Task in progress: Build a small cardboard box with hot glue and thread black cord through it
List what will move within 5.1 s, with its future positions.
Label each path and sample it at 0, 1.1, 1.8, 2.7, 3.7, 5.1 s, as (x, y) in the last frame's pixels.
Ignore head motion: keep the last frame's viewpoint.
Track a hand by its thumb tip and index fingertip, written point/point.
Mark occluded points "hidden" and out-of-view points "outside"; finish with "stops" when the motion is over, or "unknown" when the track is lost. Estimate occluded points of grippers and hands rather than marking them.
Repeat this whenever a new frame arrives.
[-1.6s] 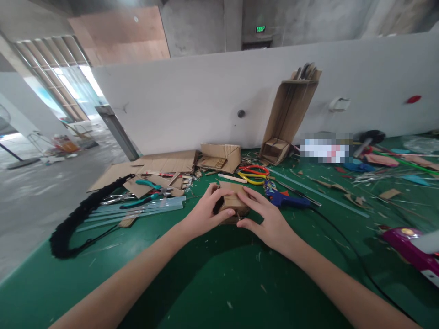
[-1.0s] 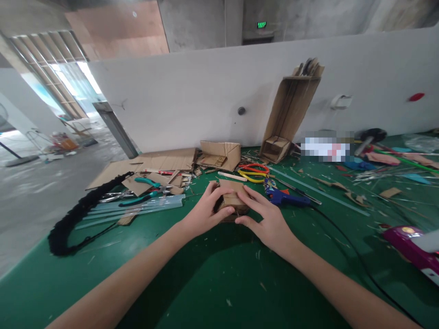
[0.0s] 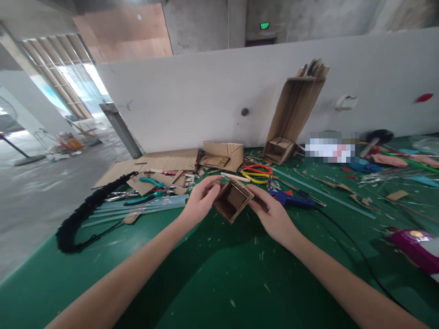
small cardboard box with black cord: (233, 201) (250, 208) (245, 215) (244, 218) (244, 216) (243, 222)
thin pointed wooden stick: hidden hidden hidden (234, 195) (251, 191) hidden
left hand: (220, 184)/(222, 177) (222, 189)/(228, 178) (235, 212)/(238, 199) (235, 216)/(234, 205) (236, 215)/(237, 190) (236, 214)/(237, 207)
right hand: (250, 200)/(243, 187) (245, 215)/(237, 188) (242, 223)/(241, 203) (231, 188)/(232, 195) (241, 139)/(241, 162) (226, 174)/(239, 186)

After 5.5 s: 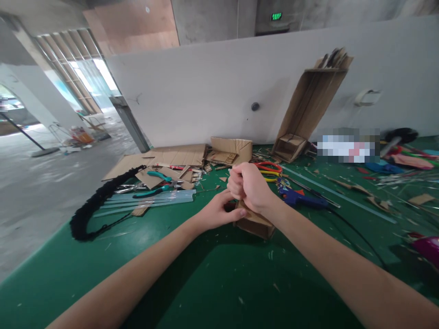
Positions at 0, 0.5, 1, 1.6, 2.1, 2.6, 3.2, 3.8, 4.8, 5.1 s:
left hand: (247, 212)/(246, 207) (248, 212)/(250, 201) (248, 211)/(248, 204) (248, 213)/(253, 199) (248, 213)/(252, 200) (248, 212)/(246, 204) (249, 214)/(251, 194) (248, 215)/(248, 201) stops
right hand: (231, 170)/(244, 181) (241, 165)/(254, 179) (238, 168)/(251, 180) (247, 165)/(260, 181) (245, 167)/(258, 182) (233, 174)/(245, 185) (234, 161)/(250, 178) (234, 166)/(247, 184) (228, 169)/(247, 183) (230, 170)/(248, 183)

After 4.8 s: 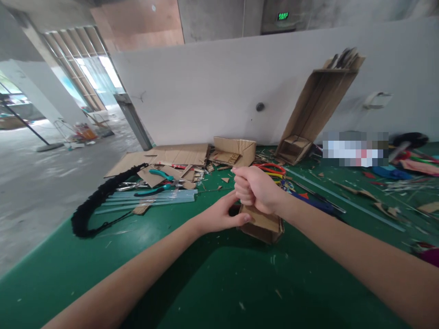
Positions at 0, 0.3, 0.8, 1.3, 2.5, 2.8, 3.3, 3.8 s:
small cardboard box with black cord: (262, 222) (262, 222) (260, 212) (260, 199) (244, 205) (241, 206) stops
left hand: (253, 218)/(254, 201) (253, 220)/(252, 204) (253, 226)/(251, 187) (251, 221)/(272, 192) (253, 227)/(245, 187) (252, 224)/(244, 188) (254, 225)/(247, 191) (249, 219)/(246, 190)
right hand: (231, 170)/(251, 185) (233, 171)/(251, 185) (283, 125)/(300, 162) (252, 175)/(246, 178) (251, 180)/(264, 209) (245, 175)/(261, 201) (238, 172)/(254, 193) (235, 173)/(252, 195)

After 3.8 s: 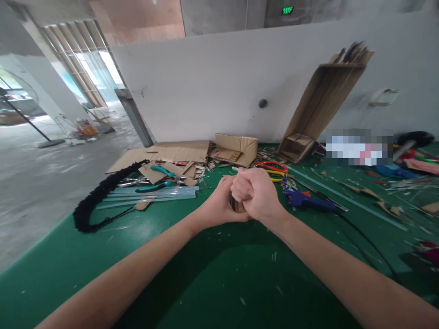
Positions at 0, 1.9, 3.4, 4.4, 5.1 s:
small cardboard box with black cord: (241, 201) hidden (265, 220) (264, 222) (264, 224)
right hand: (238, 169)/(255, 192) (265, 150)/(277, 192) (270, 132)/(278, 176) (255, 153)/(273, 185) (232, 165)/(248, 187)

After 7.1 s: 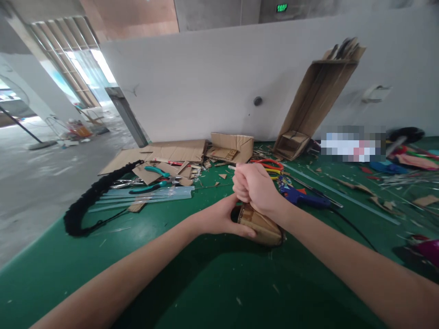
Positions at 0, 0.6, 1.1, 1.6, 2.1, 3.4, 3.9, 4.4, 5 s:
right hand: (234, 167)/(251, 187) (248, 159)/(265, 183) (253, 156)/(271, 184) (250, 160)/(268, 185) (257, 159)/(274, 182) (236, 171)/(254, 193) (235, 168)/(252, 184) (248, 161)/(265, 183) (249, 162)/(266, 183)

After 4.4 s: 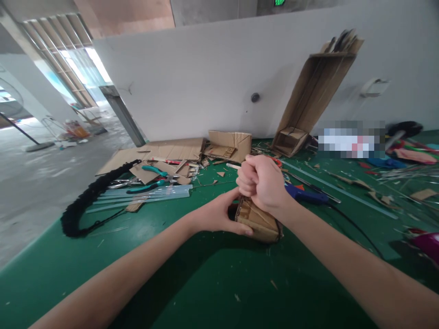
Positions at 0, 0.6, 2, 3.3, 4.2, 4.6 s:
right hand: (244, 157)/(261, 179) (244, 158)/(262, 179) (251, 157)/(267, 176) (229, 167)/(247, 183) (234, 172)/(256, 189) (232, 172)/(253, 187)

